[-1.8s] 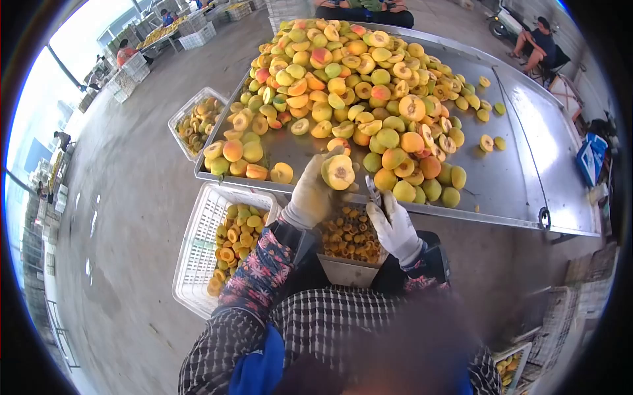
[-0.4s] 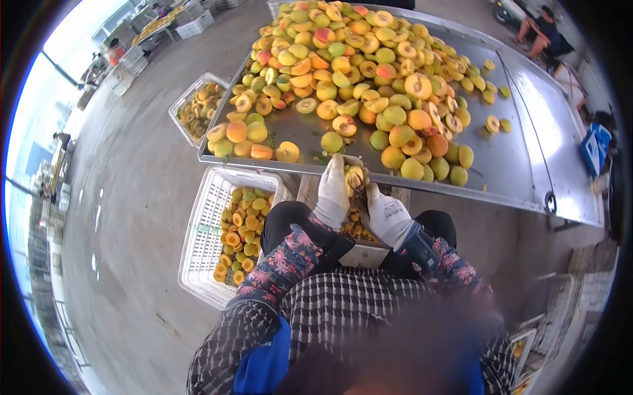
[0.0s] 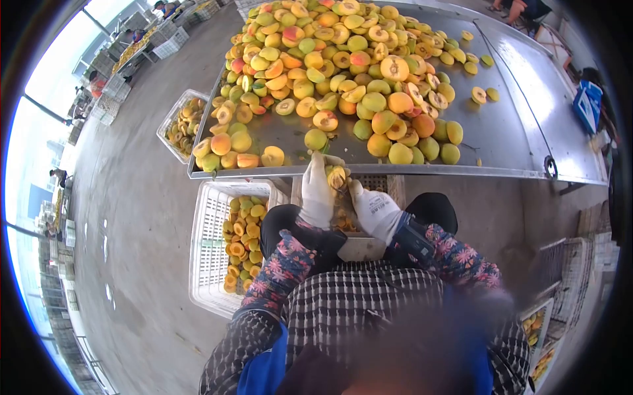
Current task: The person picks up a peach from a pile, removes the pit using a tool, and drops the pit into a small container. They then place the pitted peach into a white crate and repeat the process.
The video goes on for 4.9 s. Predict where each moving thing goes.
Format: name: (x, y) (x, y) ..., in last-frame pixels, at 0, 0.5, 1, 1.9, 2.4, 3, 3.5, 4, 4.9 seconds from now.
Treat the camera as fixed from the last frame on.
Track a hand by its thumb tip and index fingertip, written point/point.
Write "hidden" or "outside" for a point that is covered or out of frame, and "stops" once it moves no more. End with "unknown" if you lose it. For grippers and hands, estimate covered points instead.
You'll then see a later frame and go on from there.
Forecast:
metal pitting tool: (345, 182) (343, 188) (349, 184) (347, 187) (344, 191) (345, 190) (370, 203) (367, 201) (339, 176)
yellow peach half: (336, 178) (334, 177) (336, 171) (342, 173) (340, 179) (333, 175) (252, 183) hidden hidden
green-yellow peach half: (315, 139) (315, 139) (315, 139) (315, 139) (315, 139) (315, 139) (315, 139) (320, 138) (329, 166)
left hand: (314, 152)/(339, 162) (313, 157)/(332, 162) (321, 151)/(336, 154) (332, 157)/(343, 159) (324, 149)/(343, 166) (300, 151)/(326, 157) (242, 166)/(246, 162) (324, 138)/(316, 127) (308, 145)/(336, 149)
right hand: (347, 208)/(355, 191) (341, 205)/(341, 190) (347, 196)/(352, 178) (349, 195)/(353, 184) (342, 205)/(344, 199) (340, 197)/(346, 199) (371, 212)/(370, 195) (375, 217)/(369, 193) (343, 195)/(349, 178)

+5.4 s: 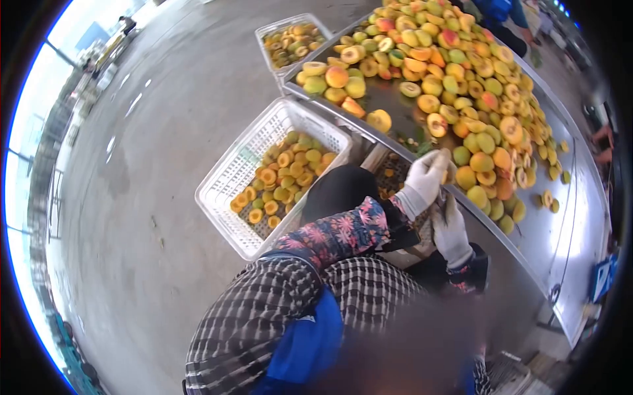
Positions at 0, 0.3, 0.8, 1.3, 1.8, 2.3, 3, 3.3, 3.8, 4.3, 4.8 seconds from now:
metal pitting tool: (441, 195) (440, 201) (432, 210) (426, 216) (421, 221) (421, 227) (467, 187) (458, 189) (452, 200) (438, 202) (453, 208)
green-yellow peach half: (445, 170) (446, 184) (453, 158) (368, 115) hidden hidden hidden hidden hidden hidden hidden
orange-red peach half: (437, 124) (437, 124) (437, 124) (437, 124) (437, 124) (436, 130) (455, 168) (456, 173) (447, 185) (443, 189) (449, 189)
left hand: (445, 151)/(453, 170) (454, 157)/(453, 180) (452, 152)/(452, 166) (363, 117)/(359, 123) (410, 120)/(407, 102) (443, 134)/(443, 121) (463, 139)/(471, 151) (460, 148)/(468, 157) (460, 157)/(464, 172) (464, 168)/(461, 186) (462, 159)/(467, 175)
right hand: (435, 207)/(439, 191) (437, 209)/(426, 212) (449, 202)/(428, 204) (420, 224)/(426, 229) (415, 234)/(418, 230) (414, 244)/(416, 242) (462, 201)/(473, 194) (452, 200)/(463, 189) (444, 213)/(455, 197) (435, 212)/(433, 207) (460, 211)/(448, 221)

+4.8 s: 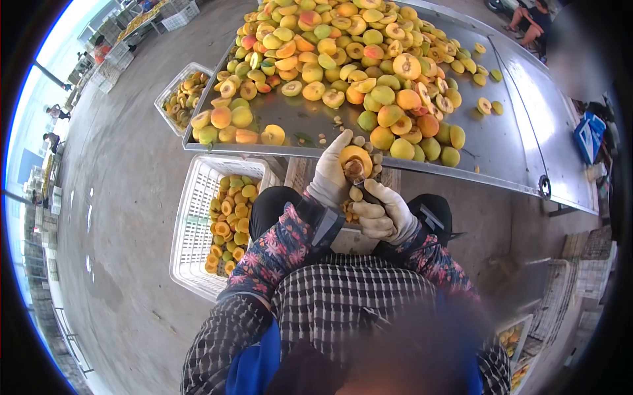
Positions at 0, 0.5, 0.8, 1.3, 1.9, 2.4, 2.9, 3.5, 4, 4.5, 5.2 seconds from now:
metal pitting tool: (360, 182) (367, 194) (362, 197) (355, 205) (348, 208) (348, 209) (344, 210) (354, 185) (356, 149) (357, 161) (356, 173)
yellow-orange peach half: (333, 98) (333, 98) (333, 98) (325, 115) hidden hidden hidden hidden hidden hidden hidden
yellow-orange peach half: (314, 91) (314, 91) (317, 86) (314, 91) (314, 91) (300, 99) hidden hidden hidden hidden hidden
pale yellow-green peach half: (292, 88) (292, 88) (292, 88) (292, 88) (293, 87) (290, 90) (288, 94) (313, 96) (345, 134) (345, 142) (346, 159)
left hand: (346, 131)/(360, 142) (269, 140)/(256, 125) (328, 93)/(327, 82) (329, 118)/(315, 106) (298, 82)/(283, 86) (300, 98)/(296, 87) (277, 84)/(269, 87) (305, 74)/(318, 77) (328, 110)/(352, 112) (334, 116)/(357, 126) (324, 120)/(357, 147)
right hand: (371, 180)/(361, 197) (370, 209)/(372, 189) (369, 211)/(371, 192) (362, 219)/(362, 197) (355, 222)/(355, 201) (356, 222)/(357, 201) (350, 224)/(349, 200) (354, 196)/(352, 176) (354, 163)/(362, 150) (358, 176)/(364, 156) (357, 191)/(359, 172)

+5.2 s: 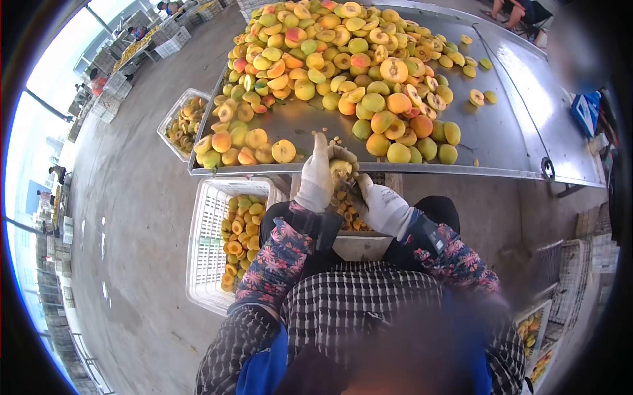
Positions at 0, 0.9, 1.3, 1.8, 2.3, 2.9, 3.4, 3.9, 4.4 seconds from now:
metal pitting tool: (352, 183) (353, 180) (357, 178) (358, 183) (365, 182) (381, 178) (374, 197) (377, 199) (390, 165)
pale yellow-green peach half: (340, 171) (349, 166) (354, 166) (360, 170) (364, 170) (352, 160) hidden hidden hidden
golden peach half: (357, 95) (357, 95) (357, 95) (357, 95) (357, 95) (357, 95) (357, 95) (352, 88) (351, 117)
left hand: (316, 135)/(350, 158) (344, 137)/(356, 157) (345, 135)/(360, 155) (360, 138)/(366, 164) (359, 133)/(369, 158) (342, 122)/(361, 147) (257, 152)/(248, 140) (363, 95)/(350, 82) (358, 141)/(342, 92)
right hand: (355, 199)/(356, 181) (352, 195)/(352, 187) (354, 193)/(347, 192) (355, 190)/(351, 187) (372, 186)/(366, 198) (377, 190)/(369, 189) (378, 208)/(383, 205) (379, 212)/(385, 210) (389, 183)/(386, 173)

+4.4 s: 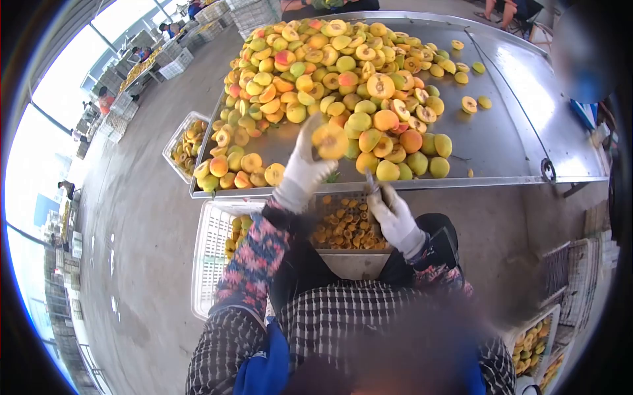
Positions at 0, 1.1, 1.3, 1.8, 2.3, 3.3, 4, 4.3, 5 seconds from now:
metal pitting tool: (373, 185) (334, 205) (331, 205) (340, 202) (350, 200) (362, 219) (354, 195) (344, 174) (337, 199)
golden peach half: (329, 141) (324, 194) (324, 192) (335, 191) (347, 185) hidden hidden hidden hidden
large orange peach half: (370, 140) (370, 140) (370, 140) (370, 140) (370, 140) (373, 138) (316, 158) (323, 172) (328, 192)
left hand: (337, 165)/(320, 117) (309, 169)/(325, 175) (308, 170)/(325, 174) (327, 165)/(339, 174) (337, 162)/(349, 169) (382, 148)/(378, 128) (302, 163)/(315, 152) (309, 175)/(317, 160) (303, 170)/(320, 168)
right hand: (372, 203)/(369, 193) (338, 219)/(342, 196) (333, 221)/(335, 196) (345, 212)/(334, 225) (352, 210)/(344, 219) (366, 230)/(370, 217) (354, 214)/(358, 201) (342, 195)/(344, 181) (341, 216)/(350, 203)

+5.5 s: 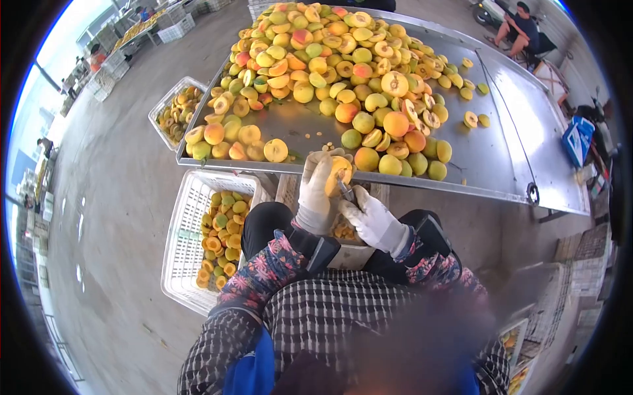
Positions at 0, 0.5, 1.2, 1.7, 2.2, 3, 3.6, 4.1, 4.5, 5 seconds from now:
metal pitting tool: (345, 190) (341, 195) (342, 191) (343, 194) (343, 195) (352, 216) (354, 217) (346, 181) (343, 189) (338, 201)
green peach half: (351, 139) (351, 139) (351, 139) (351, 139) (351, 139) (351, 139) (340, 134) (335, 166) (335, 180) (327, 185)
left hand: (324, 159)/(330, 154) (327, 162)/(329, 159) (331, 151)/(339, 159) (336, 153)/(342, 160) (338, 152)/(348, 161) (263, 150)/(256, 135) (344, 124)/(341, 117) (322, 149)/(343, 147) (322, 157)/(343, 164) (302, 155)/(331, 169)
right hand: (341, 212)/(343, 197) (341, 215)/(336, 200) (342, 201)/(335, 211) (344, 205)/(336, 221) (346, 203)/(339, 218) (356, 229)/(355, 210) (358, 230)/(359, 215) (349, 199)/(354, 175) (355, 210)/(357, 188) (341, 217)/(345, 197)

